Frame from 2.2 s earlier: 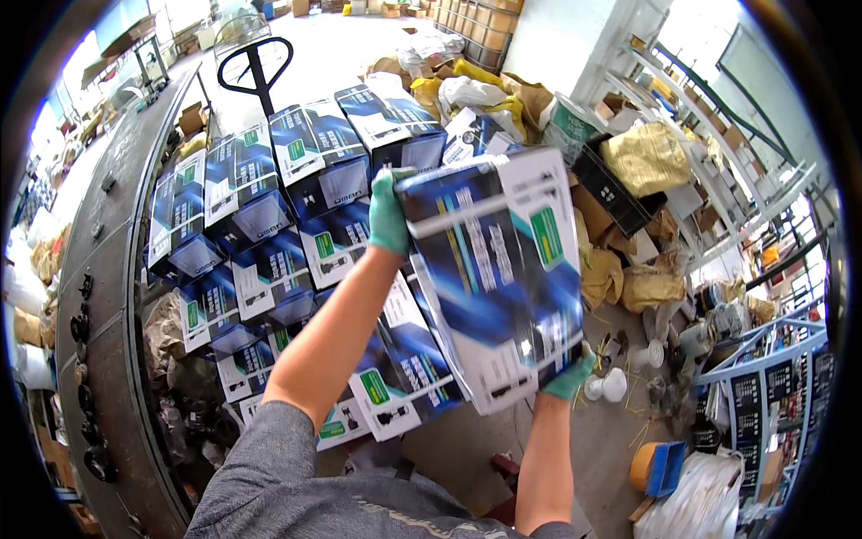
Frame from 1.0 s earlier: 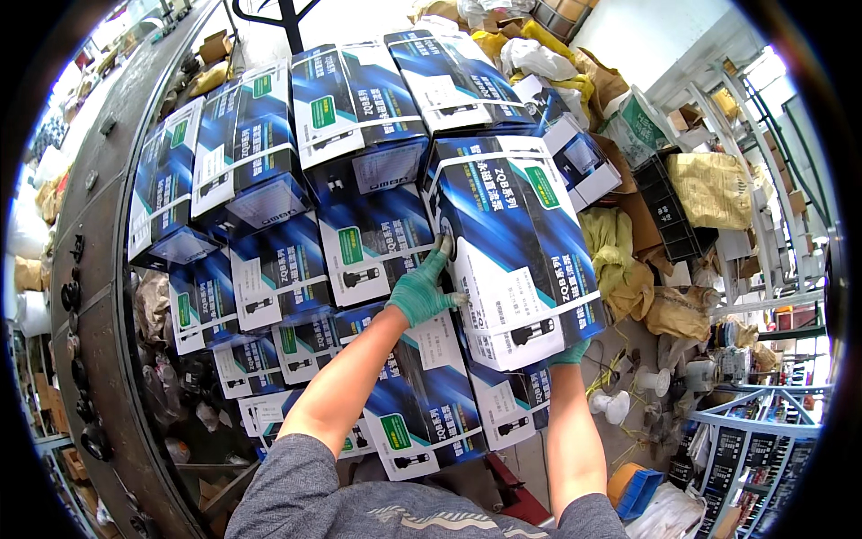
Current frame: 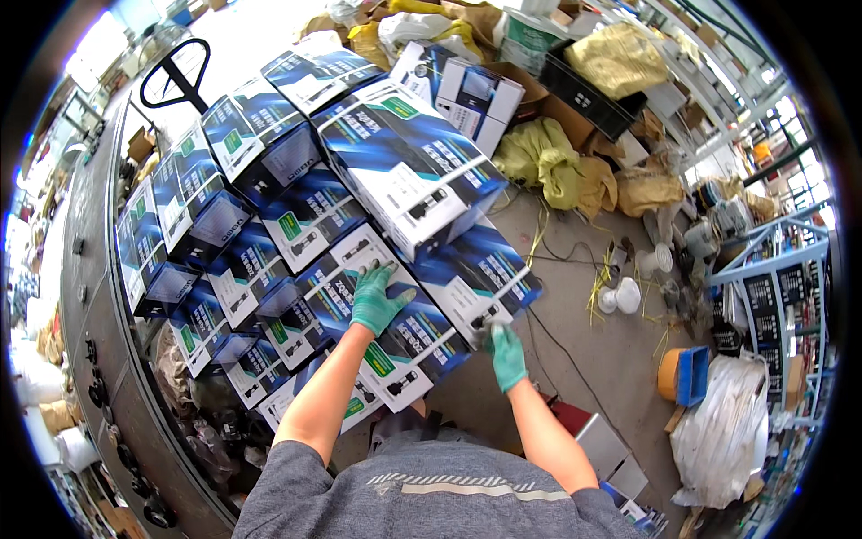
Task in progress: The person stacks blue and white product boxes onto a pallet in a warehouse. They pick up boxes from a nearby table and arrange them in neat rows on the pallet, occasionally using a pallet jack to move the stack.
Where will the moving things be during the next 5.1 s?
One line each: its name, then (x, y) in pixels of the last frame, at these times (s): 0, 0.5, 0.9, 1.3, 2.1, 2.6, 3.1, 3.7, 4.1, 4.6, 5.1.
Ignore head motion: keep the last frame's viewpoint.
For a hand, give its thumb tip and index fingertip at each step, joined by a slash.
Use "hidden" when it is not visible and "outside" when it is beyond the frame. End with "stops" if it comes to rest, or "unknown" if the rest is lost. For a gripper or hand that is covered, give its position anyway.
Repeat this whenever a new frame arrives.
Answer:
left hand: (410, 290)/(392, 262) (409, 266)/(400, 258) (410, 359)/(399, 329) (394, 391)/(386, 345) (398, 397)/(401, 343) (402, 397)/(403, 346) (404, 403)/(408, 350) (402, 403)/(408, 351) unknown
right hand: (495, 326)/(487, 324) (516, 452)/(510, 452) (520, 474)/(516, 476) (510, 486)/(516, 488) (467, 525)/(478, 529) outside outside (449, 538)/outside (451, 537)/(454, 538) (447, 537)/outside (445, 536)/outside

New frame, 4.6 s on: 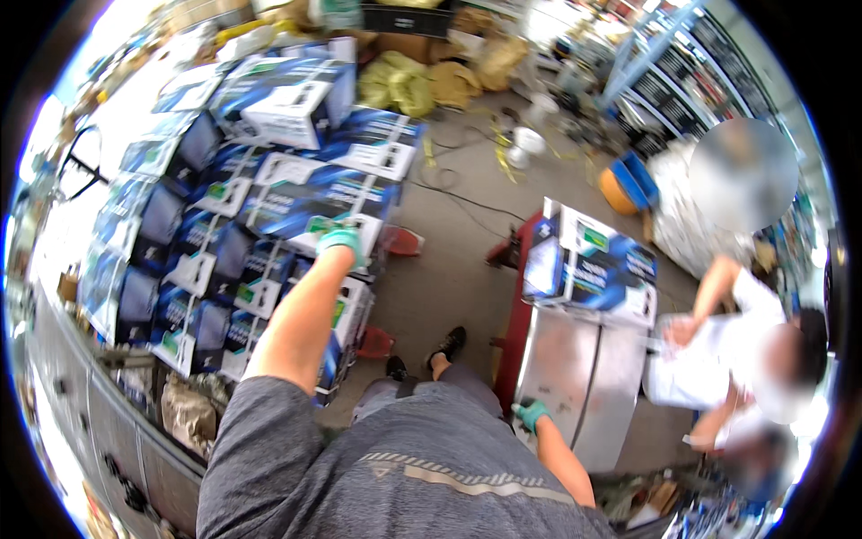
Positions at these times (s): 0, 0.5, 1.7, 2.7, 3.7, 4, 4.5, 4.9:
blue and white product box: (590, 264) (590, 264) (590, 264) (580, 282) (282, 182) (243, 167) (245, 161) (234, 150)
left hand: (361, 261)/(345, 224) (360, 263)/(337, 219) (349, 266)/(332, 222) (509, 266)/(528, 281) (150, 218)/(174, 185) (196, 193)/(196, 202) (248, 187)/(210, 197) (258, 181)/(228, 168)
right hand: (511, 406)/(518, 412) (508, 406)/(519, 415) (599, 341)/(591, 344) (639, 262)/(637, 259) (420, 139)/(399, 135) (329, 153)/(322, 135) (338, 146)/(308, 111) (327, 101)/(315, 82)

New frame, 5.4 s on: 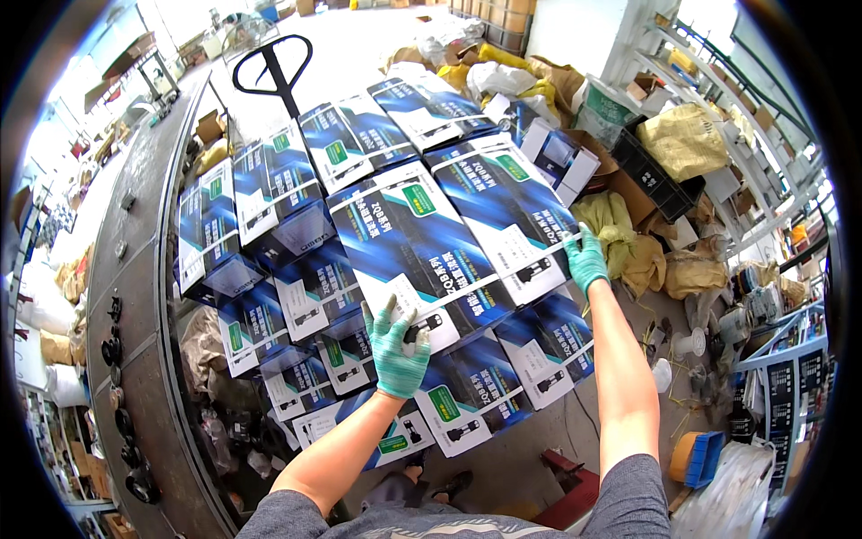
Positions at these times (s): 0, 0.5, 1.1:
left hand: (422, 335)/(416, 314) (415, 319)/(407, 300) (412, 326)/(400, 269)
right hand: (565, 238)/(582, 224) (530, 468)/(523, 464) outside

